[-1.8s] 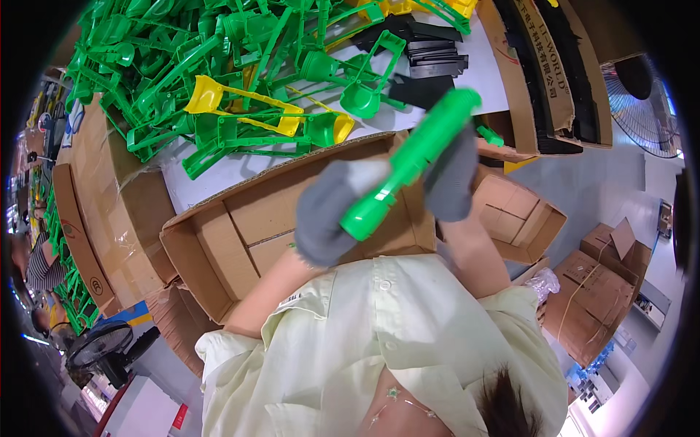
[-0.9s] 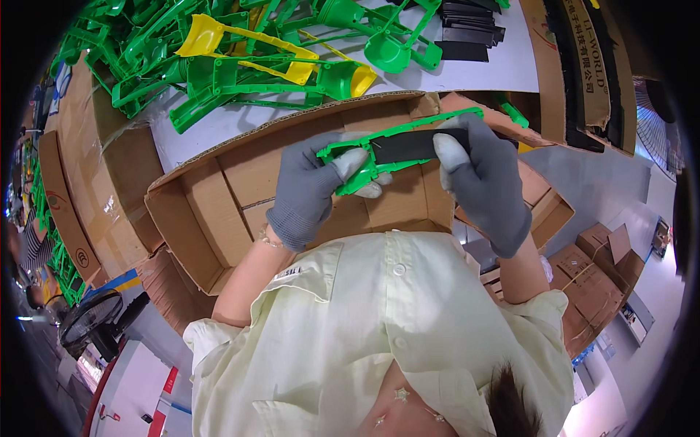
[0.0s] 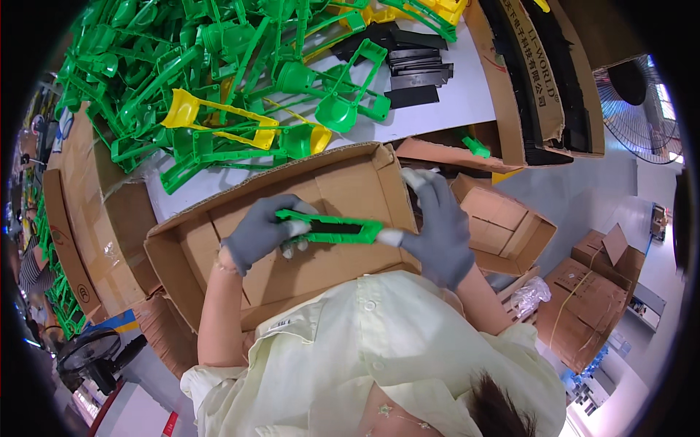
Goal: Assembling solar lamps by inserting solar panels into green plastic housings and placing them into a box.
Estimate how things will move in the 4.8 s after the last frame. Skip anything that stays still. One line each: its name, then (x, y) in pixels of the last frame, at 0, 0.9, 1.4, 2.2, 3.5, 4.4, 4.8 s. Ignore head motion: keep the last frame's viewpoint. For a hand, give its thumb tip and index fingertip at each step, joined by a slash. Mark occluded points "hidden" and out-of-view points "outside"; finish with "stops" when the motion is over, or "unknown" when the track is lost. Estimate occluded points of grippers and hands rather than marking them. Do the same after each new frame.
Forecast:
green plastic lamp housing: (328, 227) (377, 205) stops
green plastic lamp housing: (350, 85) (351, 80) (316, 94) (349, 183) (337, 221) (347, 219) (347, 219)
green plastic lamp housing: (323, 87) (323, 87) (323, 87) (323, 87) (323, 87) (356, 102) (364, 50)
black solar panel: (335, 228) (379, 209) stops
black solar panel: (412, 96) (410, 93) (407, 95) (365, 180) (342, 223) (349, 221) (349, 221)
black solar panel: hidden hidden hidden (409, 102) (409, 96) (443, 90) (449, 103)
left hand: (313, 225)/(316, 216) (332, 102)/(310, 93) (273, 119)/(268, 105) (320, 192)/(330, 173) (308, 201)/(295, 190) (311, 93)/(358, 97) (306, 68)/(333, 39)
right hand: (392, 222)/(411, 168) (430, 99)/(424, 80) (406, 104)/(399, 90) (395, 167)/(396, 152) (417, 106)/(416, 83) (448, 82)/(454, 72) (476, 108)/(477, 94)

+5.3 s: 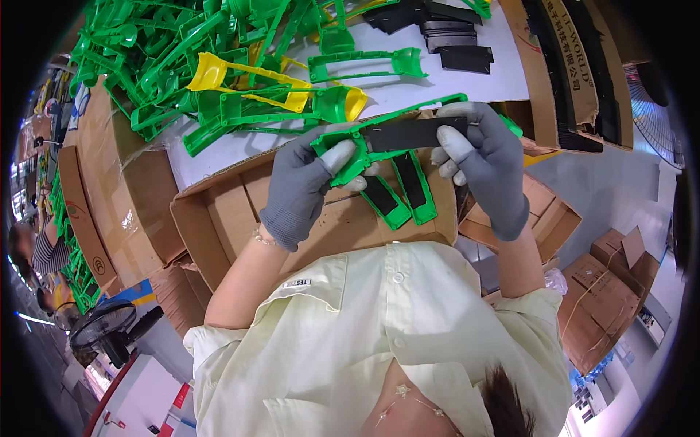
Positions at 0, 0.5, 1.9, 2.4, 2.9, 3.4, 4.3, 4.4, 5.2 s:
green plastic lamp housing: (385, 137) (390, 153) (338, 196) stops
green plastic lamp housing: (366, 66) (366, 66) (366, 66) (407, 34) (342, 129) (385, 159) (348, 199) (345, 198) (307, 198)
black solar panel: (416, 134) (411, 150) (343, 198) stops
black solar panel: (465, 61) (465, 61) (455, 64) (475, 61) (479, 110) (413, 152) (349, 203) (346, 202) (307, 206)
left hand: (343, 145)/(354, 126) (361, 158)/(370, 141) (353, 131)/(337, 108) (407, 30)/(411, 10) (303, 138)/(306, 118) (356, 161)/(366, 143) (325, 205)/(328, 190) (321, 207)/(324, 192) (329, 73)/(347, 56)
right hand: (445, 131)/(440, 114) (433, 151)/(432, 135) (458, 71)/(454, 51) (480, 69)/(481, 59) (502, 118)/(498, 103) (439, 149)/(431, 134) (390, 190)/(398, 174) (386, 192)/(394, 172) (482, 77)/(486, 61)

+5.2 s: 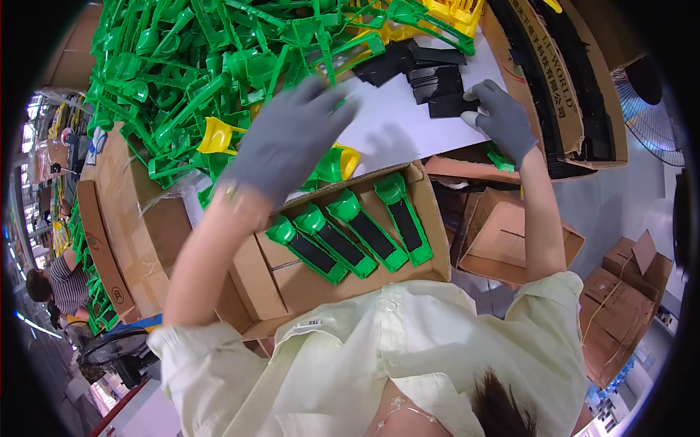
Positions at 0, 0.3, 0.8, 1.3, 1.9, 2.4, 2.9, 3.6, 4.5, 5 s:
green plastic lamp housing: (325, 55) (313, 56) (324, 179) (377, 242) (376, 224) (360, 253) (265, 284) (273, 262) stops
green plastic lamp housing: (283, 168) (283, 168) (283, 168) (283, 168) (283, 168) (283, 168) (283, 168) (267, 164) (358, 204) (369, 209)
black solar panel: (451, 106) (450, 110) (437, 172) (466, 131) (399, 217) (369, 251) (271, 283) (289, 277) stops
black solar panel: hidden (449, 106) (449, 106) (449, 106) (449, 106) (449, 106) (449, 106) (445, 107) (382, 200) (387, 209)
left hand: (318, 135)/(333, 118) (346, 84)/(355, 72) (286, 180)/(296, 158) (350, 242)/(361, 222) (355, 226)/(363, 207) (347, 256)/(352, 240) (249, 278)/(248, 270) (325, 155)/(343, 142) (325, 217)/(330, 188) (340, 222)/(349, 204)
right hand: (467, 114)/(470, 97) (465, 115)/(473, 102) (463, 172)/(465, 164) (492, 150)/(485, 136) (422, 210)/(419, 199) (399, 241)/(402, 216) (401, 235)/(399, 202) (459, 112)/(448, 95) (412, 190)/(404, 172) (407, 199)/(402, 188)

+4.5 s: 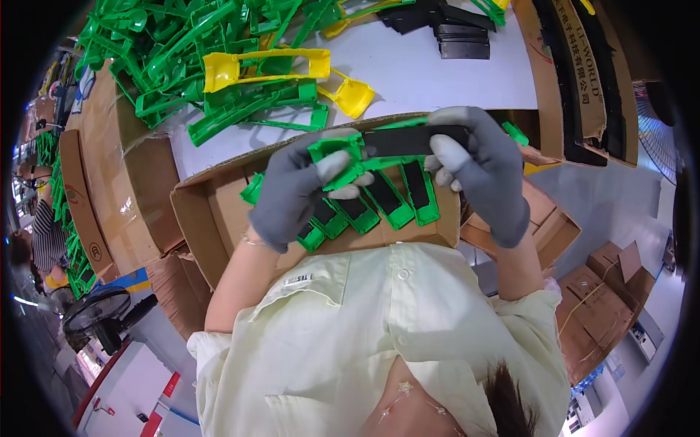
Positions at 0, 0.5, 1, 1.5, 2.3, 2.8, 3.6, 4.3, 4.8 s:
green plastic lamp housing: (377, 147) (388, 155) (390, 164) (394, 167) (398, 169) (391, 178) (235, 243) (251, 222) (251, 222)
black solar panel: (413, 141) (411, 155) (413, 162) (415, 166) (417, 173) (403, 177) (239, 244) (266, 229) (266, 229)
yellow plastic lamp housing: (267, 67) (267, 67) (267, 67) (267, 67) (267, 67) (267, 67) (267, 67) (321, 40) (398, 56)
yellow plastic lamp housing: (334, 87) (334, 87) (334, 87) (334, 87) (334, 87) (334, 87) (334, 87) (335, 97) (401, 89)
left hand: (340, 155)/(347, 126) (356, 164)/(365, 146) (360, 170)/(366, 154) (362, 178)/(370, 159) (364, 180)/(370, 164) (368, 187)/(370, 170) (222, 236)/(219, 225) (245, 145)/(233, 116) (275, 117)/(271, 79)
right hand: (444, 139)/(436, 119) (433, 150)/(428, 138) (434, 159)/(431, 146) (441, 160)/(439, 151) (442, 173)/(443, 162) (442, 156)/(459, 125) (394, 180)/(398, 144) (349, 85)/(357, 52) (456, 79)/(442, 54)

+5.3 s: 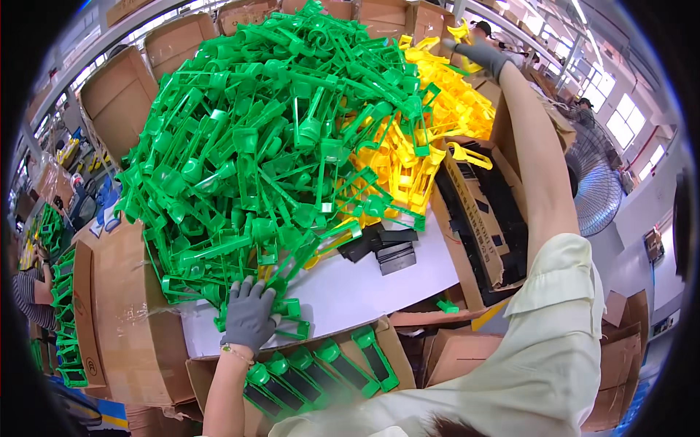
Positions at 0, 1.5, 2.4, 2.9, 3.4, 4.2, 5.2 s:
green plastic lamp housing: (394, 213) (394, 213) (356, 314) (333, 328) (294, 330) (307, 344) (341, 374)
black solar panel: hidden hidden (399, 230) (392, 222) (358, 284) (366, 291) (345, 372)
left hand: (276, 317)/(272, 294) (267, 325)/(268, 315) (337, 320)/(340, 307) (312, 345)/(313, 325) (269, 349)/(267, 333) (284, 353)/(288, 343) (327, 381)/(328, 368)
right hand: (448, 47)/(455, 46) (471, 146)/(479, 102) (396, 308)/(387, 293) (397, 232)/(403, 218) (366, 292)/(364, 270) (381, 293)/(379, 290) (365, 364)/(371, 351)

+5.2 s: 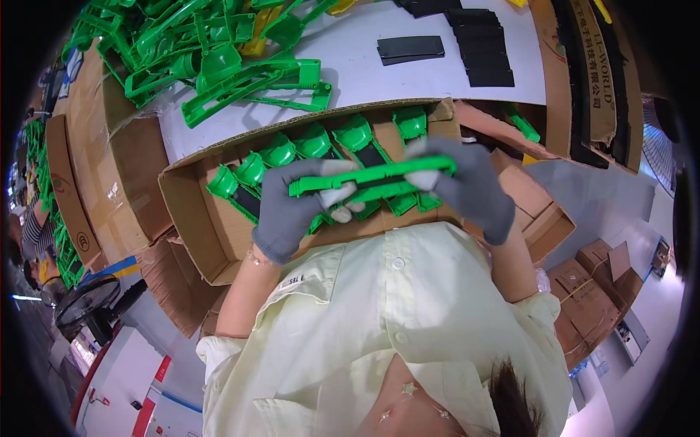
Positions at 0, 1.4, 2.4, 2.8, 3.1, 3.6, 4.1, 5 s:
green plastic lamp housing: (217, 46) (183, 52) (359, 147) (363, 150) (373, 155) (374, 161) (368, 198) hidden
black solar panel: (410, 47) (439, 65) (371, 146) (383, 151) (392, 154) (395, 157) (377, 198) hidden
black solar panel: (410, 58) (410, 58) (410, 58) (410, 58) (410, 58) (410, 58) (410, 58) (398, 48)
left hand: (347, 187)/(351, 166) (169, 88)/(172, 82) (333, 160)/(332, 140) (335, 165)/(337, 148) (343, 172)/(350, 145) (349, 177)/(357, 149) (349, 199)/(354, 183) (318, 58)/(301, 29)
right hand: (410, 169)/(421, 149) (456, 47)/(461, 38) (412, 128)/(429, 93) (416, 148)/(438, 118) (420, 147)/(430, 137) (425, 141)/(433, 137) (412, 192)/(419, 174) (398, 57)/(387, 36)

